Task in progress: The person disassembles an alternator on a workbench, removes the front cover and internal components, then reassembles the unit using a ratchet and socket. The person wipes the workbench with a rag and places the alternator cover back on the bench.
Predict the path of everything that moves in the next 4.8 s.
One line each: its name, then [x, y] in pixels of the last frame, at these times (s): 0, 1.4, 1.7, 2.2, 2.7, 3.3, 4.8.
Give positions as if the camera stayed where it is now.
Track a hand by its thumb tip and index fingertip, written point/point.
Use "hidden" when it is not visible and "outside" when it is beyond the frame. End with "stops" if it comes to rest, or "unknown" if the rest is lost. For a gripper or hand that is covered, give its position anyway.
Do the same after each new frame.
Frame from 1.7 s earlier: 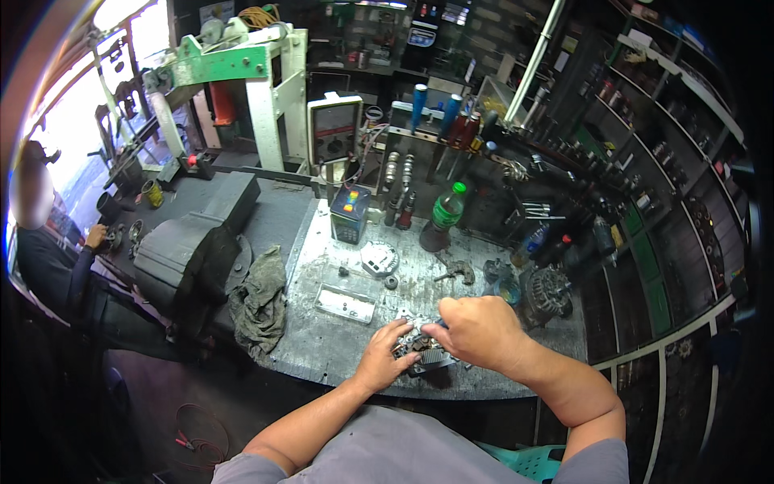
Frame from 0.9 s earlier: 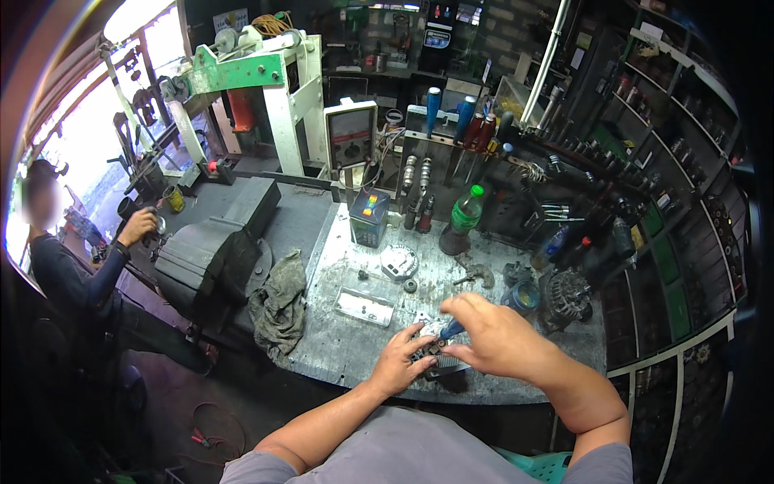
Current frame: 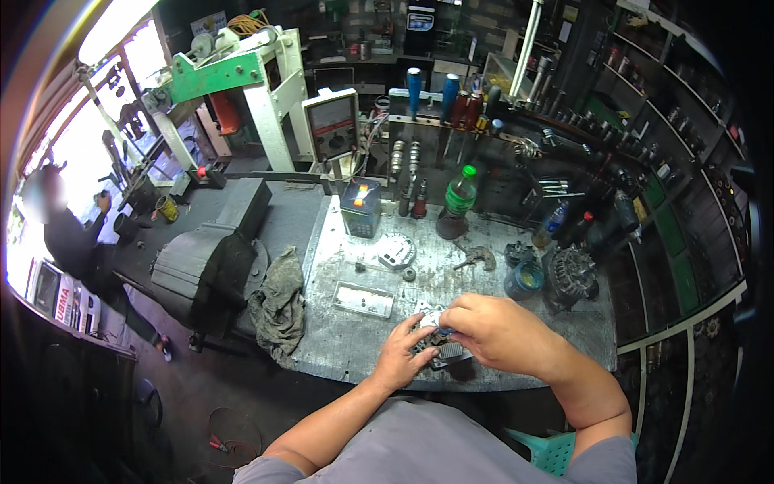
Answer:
silver alternator: [438, 342] [435, 315] [438, 321] [441, 350] [435, 313] [439, 348] [433, 339]
blue-handled screwdriver: [445, 332] [460, 327] [466, 331] [463, 303] [457, 329] [460, 314] [512, 365]
left hand: [436, 352]/[435, 327] [444, 357]/[445, 314] [442, 350]/[441, 314] [445, 368]/[441, 329] [444, 354]/[441, 314] [447, 364]/[446, 321] [432, 365]/[421, 307]
right hand: [447, 344]/[444, 323] [434, 331]/[442, 336] [437, 327]/[444, 335] [454, 323]/[448, 322] [435, 341]/[442, 340] [443, 335]/[450, 325] [500, 362]/[497, 367]

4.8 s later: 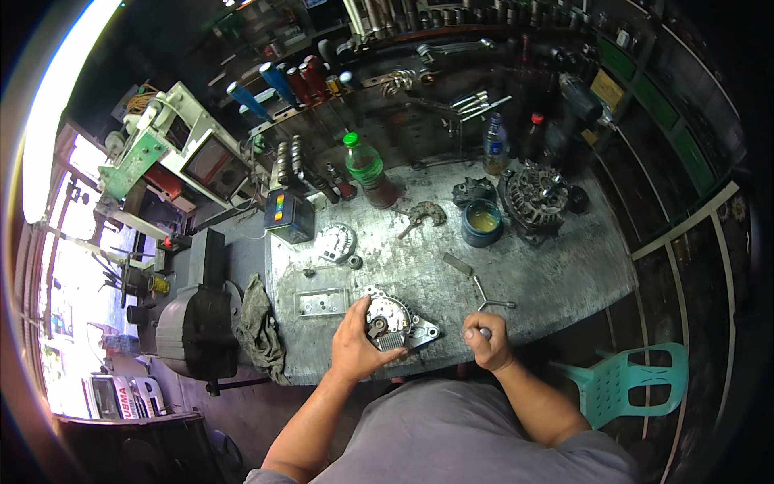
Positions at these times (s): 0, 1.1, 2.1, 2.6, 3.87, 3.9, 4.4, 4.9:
blue-handled screwdriver: [484, 333] [485, 341] [466, 353] [474, 343] [434, 325] [434, 324] [394, 341] [412, 366]
right hand: [465, 335]/[468, 337] [464, 339]/[468, 340] [445, 357]/[455, 352] [455, 343]/[461, 343] [411, 322]/[413, 335] [412, 322]/[414, 335] [375, 356]/[382, 354] [387, 392]/[399, 379]

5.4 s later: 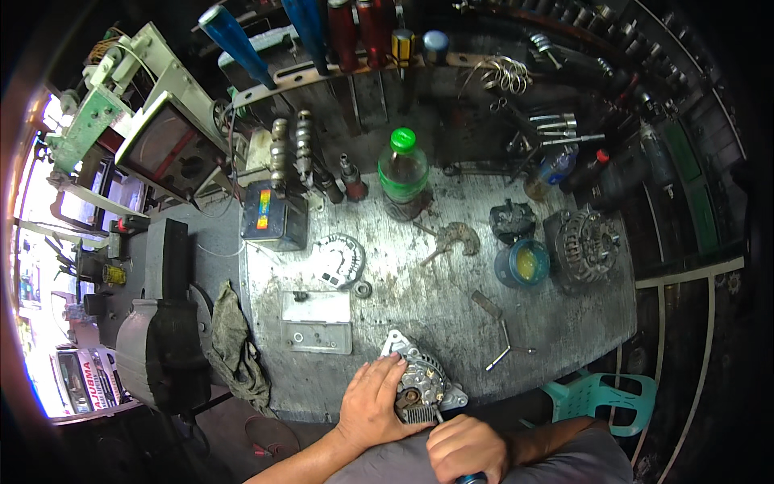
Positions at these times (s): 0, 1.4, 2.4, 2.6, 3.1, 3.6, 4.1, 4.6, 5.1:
silver alternator: [421, 384] [403, 369] [413, 359] [428, 368] [426, 375] [425, 381] [424, 384] [425, 386] [414, 377]
blue-handled screwdriver: [468, 477] [432, 460] [429, 470] [427, 469] [446, 475] outside outside outside [537, 471]
left hand: [431, 418]/[403, 361] [407, 400]/[405, 392] [431, 392]/[429, 352] [428, 395]/[431, 357] [433, 397]/[428, 355] [423, 411]/[414, 354] [420, 424]/[414, 361] [415, 422]/[412, 360] [418, 409]/[391, 355]
right hand: outside/[453, 482] [413, 469]/[416, 450] outside/[413, 465] outside/[414, 478] outside/[428, 467] outside outside outside [575, 483]/[518, 469]

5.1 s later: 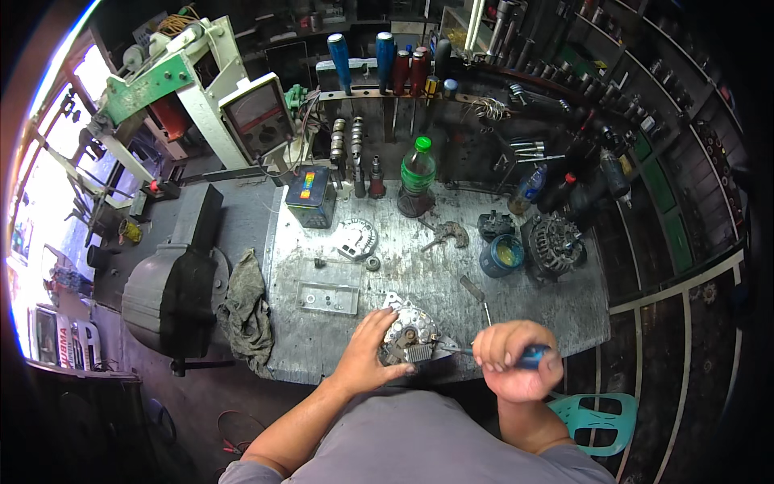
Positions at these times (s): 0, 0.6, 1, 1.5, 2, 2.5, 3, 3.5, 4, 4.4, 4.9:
silver alternator: [410, 334] [404, 332] [402, 331] [402, 332] [416, 344] [433, 334] [428, 337] [417, 333] stops
blue-handled screwdriver: [522, 356] [442, 336] [431, 335] [428, 338] [419, 349] [419, 367] [414, 361] [537, 319] [470, 378] [459, 383] [459, 380]
left hand: [410, 367]/[393, 311] [414, 361]/[394, 314] [414, 361]/[397, 314] [414, 360]/[381, 305] [426, 348]/[431, 300] [425, 355]/[431, 320] [421, 351]/[426, 318] [415, 356]/[403, 307] [406, 362]/[414, 306] [412, 356]/[412, 306] [412, 356]/[411, 308]
right hand: [559, 358]/[506, 367] [452, 328]/[430, 340] [437, 325]/[421, 338] [427, 333]/[415, 339] [412, 363]/[407, 352] [402, 394]/[411, 383] [388, 378]/[398, 371] [549, 309]/[549, 309] [469, 392]/[470, 370] [459, 393]/[461, 377] [459, 394]/[463, 375]

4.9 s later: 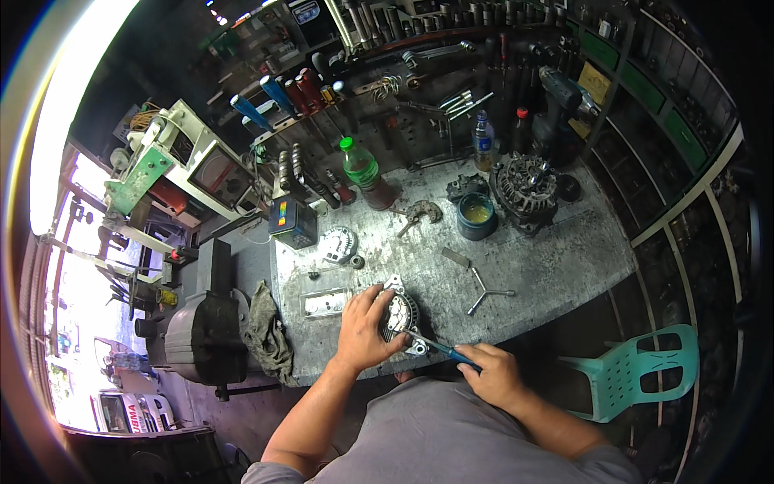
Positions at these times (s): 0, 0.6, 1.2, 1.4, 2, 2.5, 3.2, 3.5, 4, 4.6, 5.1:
silver alternator: [399, 315] [401, 316] [402, 315] [405, 318] [394, 314] [399, 312] [405, 312] [378, 317] [389, 335] [388, 330] [389, 327]
blue-handled screwdriver: [452, 352] [446, 350] [488, 319] [471, 307] [472, 308] [442, 274] stops
left hand: [404, 337]/[389, 292] [405, 337]/[393, 295] [406, 338]/[388, 286] [395, 337]/[400, 290] [400, 341]/[360, 297] [412, 333]/[371, 288] [421, 323]/[388, 283] [377, 322]/[351, 291] [359, 312]/[367, 311] [357, 300]/[369, 303] [358, 295]/[370, 300]
right hand: [459, 367]/[458, 347] [455, 362]/[453, 349] [492, 335]/[492, 316] [475, 322]/[473, 300] [481, 328]/[480, 304] [440, 301]/[437, 284] [428, 331]/[424, 318] [425, 333]/[423, 316] [417, 321]/[415, 322] [417, 320]/[419, 329] [427, 315]/[427, 310]

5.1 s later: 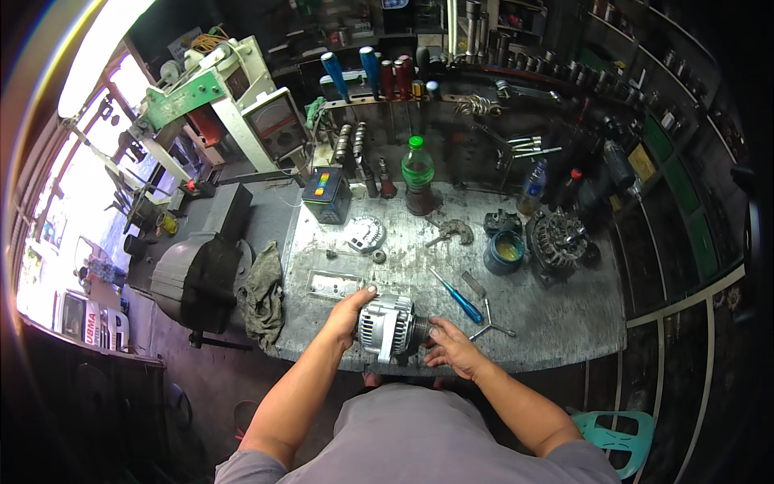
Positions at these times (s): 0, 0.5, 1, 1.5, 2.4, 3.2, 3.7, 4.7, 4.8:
silver alternator: [389, 328] [393, 327] [394, 326] [402, 322] [403, 330] [374, 326] [370, 324] [392, 309] [395, 308]
left hand: [372, 289]/[380, 297] [375, 287]/[383, 295] [375, 286]/[382, 292] [377, 287]/[389, 292] [382, 293]/[393, 298] [348, 296]/[364, 299] [347, 286]/[364, 292] [389, 325]/[385, 272] [390, 326]/[390, 276]
right hand: [431, 329]/[429, 324] [426, 329]/[422, 332] [440, 319]/[430, 323] [434, 315]/[430, 329] [429, 325]/[431, 318] [415, 320]/[400, 333] [427, 334]/[408, 347] [430, 346]/[432, 325] [440, 352]/[441, 330]

